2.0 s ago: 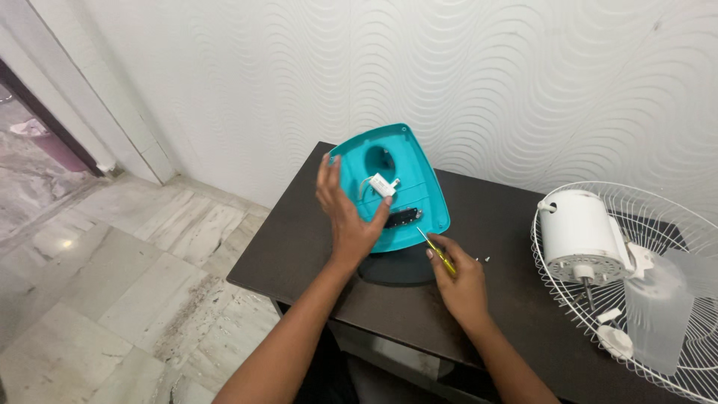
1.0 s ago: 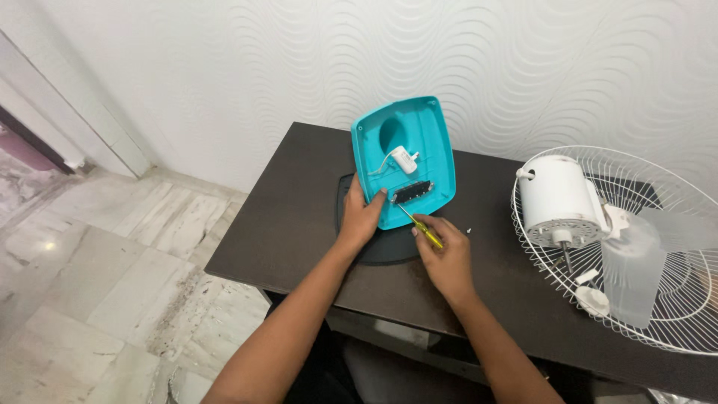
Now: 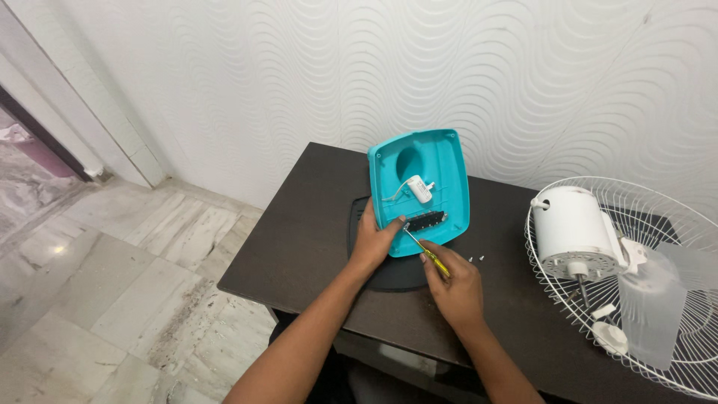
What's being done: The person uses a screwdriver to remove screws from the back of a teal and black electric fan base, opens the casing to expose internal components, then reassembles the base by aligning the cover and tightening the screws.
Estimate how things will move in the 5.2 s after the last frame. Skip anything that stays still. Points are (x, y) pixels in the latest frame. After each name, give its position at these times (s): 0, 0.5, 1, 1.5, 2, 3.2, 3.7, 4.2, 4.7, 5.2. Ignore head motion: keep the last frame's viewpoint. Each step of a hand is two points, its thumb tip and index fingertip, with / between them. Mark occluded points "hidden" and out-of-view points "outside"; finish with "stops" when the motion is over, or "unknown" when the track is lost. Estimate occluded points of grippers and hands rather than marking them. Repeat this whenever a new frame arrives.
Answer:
teal fan base: (420, 191) (421, 194) (420, 193) (418, 195) (417, 193) (413, 195) (368, 174) (344, 188) (312, 178) (394, 211)
black base cover: (393, 269) (393, 269) (393, 269) (393, 269) (393, 269) (393, 269) (393, 269) (393, 269) (396, 292) (488, 223)
yellow screwdriver: (431, 257) (429, 257) (429, 253) (407, 237) (409, 239) (426, 256) (507, 273) (506, 287) stops
left hand: (402, 217)/(390, 193) (399, 221)/(384, 194) (397, 221)/(387, 195) (397, 222)/(387, 200) (396, 221)/(384, 200) (377, 214)/(379, 198) (346, 205)/(352, 196) (308, 198)/(313, 193) (280, 200)/(293, 198) (352, 210)/(362, 209)
right hand: (423, 256)/(422, 239) (421, 258)/(420, 241) (420, 251)/(419, 239) (429, 257)/(417, 235) (416, 247)/(421, 245) (420, 252)/(421, 243) (496, 290)/(503, 284) (414, 318)/(423, 272) (409, 347)/(417, 336) (546, 212)/(562, 198)

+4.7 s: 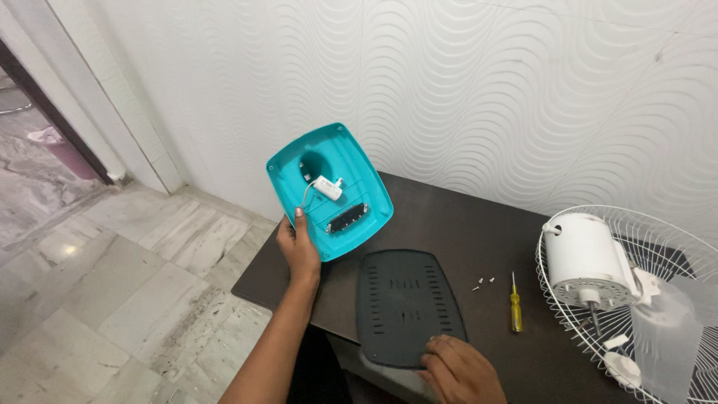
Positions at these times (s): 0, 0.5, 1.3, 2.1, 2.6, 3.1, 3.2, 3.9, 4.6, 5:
teal fan base: (330, 191) (408, 227) (395, 230) (411, 287) (392, 259) (372, 231) (372, 231) (433, 188) (421, 190) (416, 177)
black base cover: (408, 306) (506, 244) (471, 216) (425, 231) (425, 234) (428, 232) (428, 232) (435, 243) (422, 253) (415, 253)
left hand: (298, 209)/(310, 209) (367, 223)/(377, 224) (371, 227)/(386, 233) (388, 239)/(382, 223) (387, 239)/(385, 227) (392, 240)/(385, 224) (392, 240)/(385, 224) (393, 245)/(393, 222) (403, 261)/(387, 230) (405, 258)/(387, 235)
right hand: (416, 366)/(425, 355) (562, 237)/(579, 224) (443, 267)/(448, 264) (466, 267)/(465, 261) (462, 270)/(461, 265) (466, 269)/(466, 263) (466, 270)/(469, 263) (461, 272)/(472, 251) (454, 268)/(480, 237) (444, 272)/(480, 231)

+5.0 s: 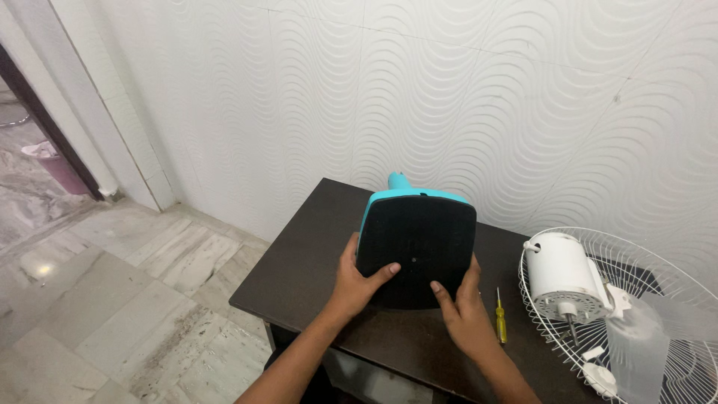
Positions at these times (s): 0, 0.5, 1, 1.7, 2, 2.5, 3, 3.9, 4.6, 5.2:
teal fan base: (411, 192) hidden hidden hidden (381, 205) (424, 186) (427, 206) (465, 284) (469, 266) (473, 250)
black base cover: (416, 251) (419, 229) (420, 222) (416, 233) (422, 240) (423, 242) (429, 249) (427, 241) stops
left hand: (401, 265)/(383, 245) (389, 225)/(387, 218) (377, 210)/(391, 216) (398, 233)/(389, 219) (403, 240)/(393, 231) (407, 251)/(398, 227) (415, 266)/(401, 228) (381, 227)/(396, 226) (382, 222)/(395, 222) (389, 225)/(387, 216)
right hand: (435, 280)/(468, 243) (458, 249)/(464, 227) (456, 276)/(469, 232) (451, 289)/(465, 245) (448, 287)/(466, 250) (450, 286)/(477, 249) (456, 281)/(478, 251) (459, 284)/(476, 252) (466, 279)/(478, 249) (441, 298)/(477, 248)

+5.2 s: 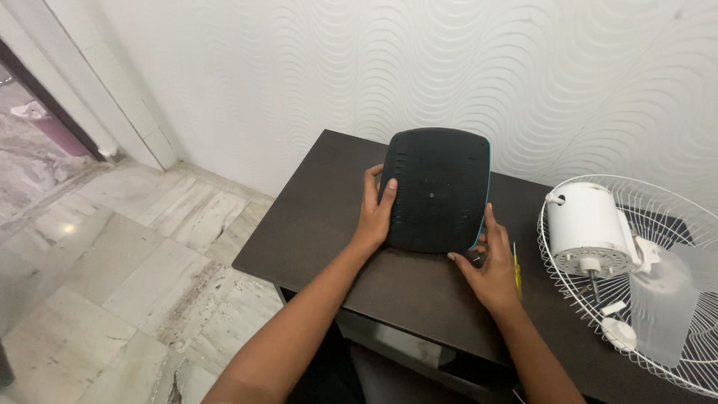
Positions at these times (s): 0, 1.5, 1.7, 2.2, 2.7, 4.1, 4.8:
teal fan base: (487, 202) (469, 243) (470, 243) (436, 124) (440, 147) (442, 159) (467, 222)
black base cover: (434, 191) (435, 186) (436, 186) (439, 188) (438, 200) (442, 207) (424, 178)
left hand: (392, 178)/(390, 168) (378, 175)/(397, 170) (377, 176)/(400, 169) (409, 197)/(400, 168) (410, 212)/(392, 175) (426, 219)/(410, 180) (414, 181)/(403, 157)
right hand: (451, 253)/(492, 199) (458, 247)/(491, 198) (458, 248)/(491, 199) (460, 241)/(500, 189) (479, 219)/(502, 177) (478, 218)/(500, 171) (443, 237)/(479, 184)

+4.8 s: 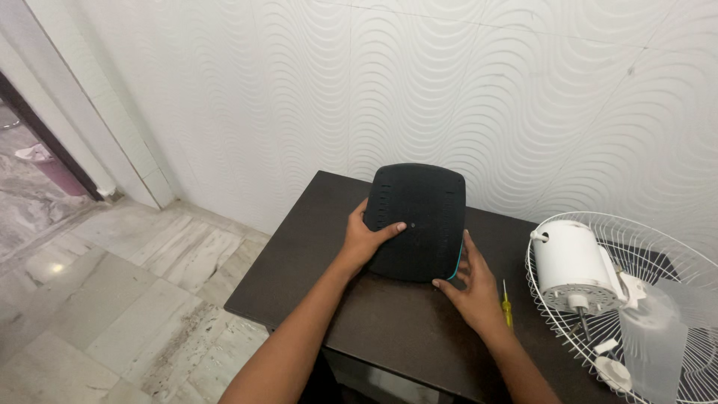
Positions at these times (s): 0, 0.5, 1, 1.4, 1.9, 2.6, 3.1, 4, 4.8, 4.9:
teal fan base: (458, 265) (467, 230) (420, 281) (457, 274) (462, 271) (469, 258) (438, 219) (398, 146) (357, 190) (365, 188)
black base cover: (415, 222) (420, 219) (421, 221) (423, 221) (422, 221) (424, 226) (433, 252) (437, 203) (416, 210) (416, 212)
left hand: (405, 225)/(395, 202) (378, 213)/(385, 206) (375, 213)/(388, 209) (392, 222)/(394, 210) (400, 227)/(395, 210) (408, 241)/(398, 213) (402, 255)/(406, 214) (416, 235)/(385, 190) (386, 203)/(378, 185) (391, 208)/(371, 186)
right hand: (435, 280)/(468, 228) (434, 279)/(472, 229) (434, 284)/(473, 235) (438, 281)/(475, 235) (440, 282)/(475, 233) (447, 279)/(477, 237) (465, 265)/(495, 213) (471, 239)/(469, 230) (417, 273)/(482, 222) (415, 275)/(483, 223)

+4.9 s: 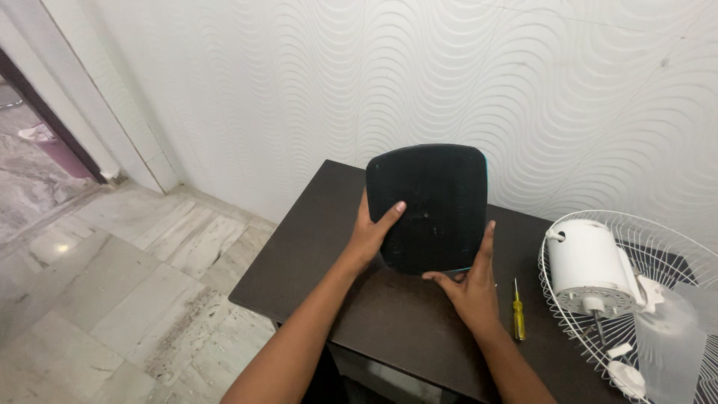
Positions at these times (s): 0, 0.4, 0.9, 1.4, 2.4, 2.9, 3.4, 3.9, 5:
teal fan base: (375, 182) (398, 177) (425, 171) (416, 161) (465, 186) (435, 171) (421, 173) hidden hidden
black base cover: (427, 209) (421, 213) (422, 222) (418, 218) (417, 202) (437, 222) (427, 240) (422, 225) (434, 199)
left hand: (402, 204)/(381, 179) (408, 218)/(395, 198) (404, 223)/(395, 200) (390, 212)/(391, 201) (387, 205)/(384, 190) (391, 203)/(351, 151) (410, 229)/(400, 202) (392, 209)/(394, 199) (427, 234)/(405, 203)
right hand: (424, 274)/(499, 223) (447, 257)/(477, 223) (447, 259)/(461, 235) (457, 256)/(469, 229) (468, 237)/(481, 201) (468, 189)/(469, 159) (454, 207)/(461, 171) (460, 265)/(461, 239) (514, 291)/(507, 274)

